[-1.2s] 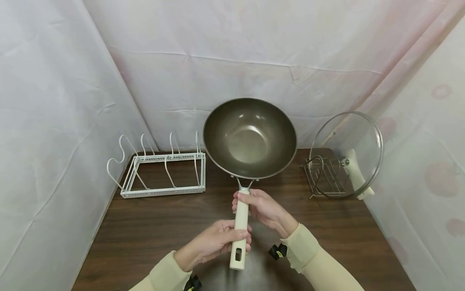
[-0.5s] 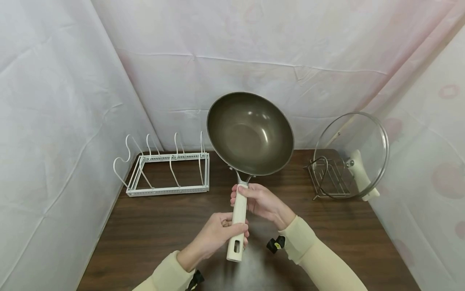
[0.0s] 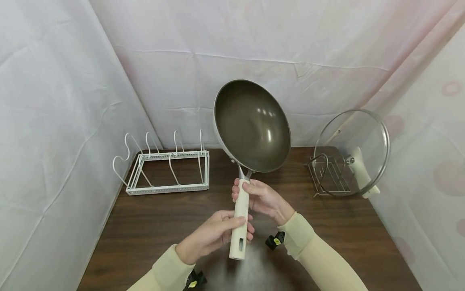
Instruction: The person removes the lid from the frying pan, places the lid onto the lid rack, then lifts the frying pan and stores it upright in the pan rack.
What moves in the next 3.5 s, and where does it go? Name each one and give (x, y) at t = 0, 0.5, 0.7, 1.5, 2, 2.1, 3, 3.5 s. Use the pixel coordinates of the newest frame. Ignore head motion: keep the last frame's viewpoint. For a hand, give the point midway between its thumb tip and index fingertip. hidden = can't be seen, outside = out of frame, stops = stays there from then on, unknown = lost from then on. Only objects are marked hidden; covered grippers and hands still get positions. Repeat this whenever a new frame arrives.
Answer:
cream frying pan: (251, 136) (250, 136) (249, 138) (245, 135) (238, 130) (238, 127) (198, 97) (180, 101)
left hand: (248, 224) (246, 225) (248, 226) (251, 227) (246, 224) (244, 223) (211, 207) (196, 207)
right hand: (237, 187) (238, 189) (238, 190) (235, 195) (231, 192) (228, 190) (192, 170) (176, 174)

